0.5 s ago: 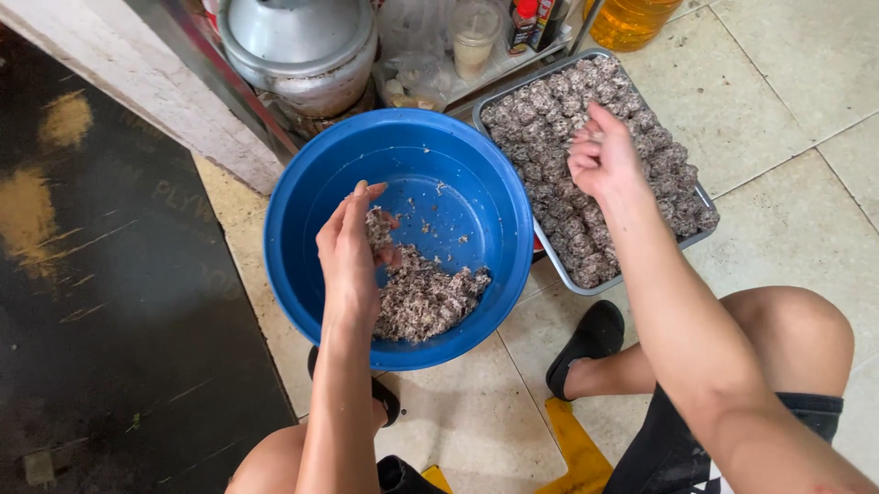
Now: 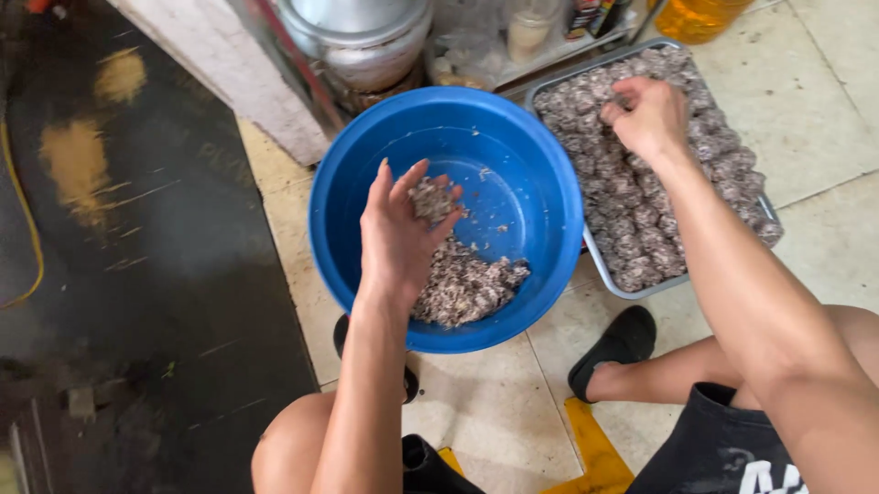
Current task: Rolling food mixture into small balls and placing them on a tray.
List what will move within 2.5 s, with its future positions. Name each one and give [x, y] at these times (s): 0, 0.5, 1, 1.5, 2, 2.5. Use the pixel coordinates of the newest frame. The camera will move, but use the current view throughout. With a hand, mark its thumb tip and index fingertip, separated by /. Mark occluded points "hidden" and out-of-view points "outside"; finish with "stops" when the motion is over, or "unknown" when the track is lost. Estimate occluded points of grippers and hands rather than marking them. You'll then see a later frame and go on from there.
speckled food mixture ball: [433, 202] [461, 179] [457, 187] [476, 208] [493, 204] hidden
left hand: [380, 165]/[427, 161] [393, 178]/[416, 164] [397, 173]/[423, 174] [381, 166]/[407, 165] [364, 162]/[394, 158] [344, 160]/[377, 152]
right hand: [601, 111]/[608, 91] [462, 154]/[450, 153] [477, 127]/[449, 164] [480, 156]/[483, 197] [495, 156]/[495, 192] [440, 231]/[436, 217]

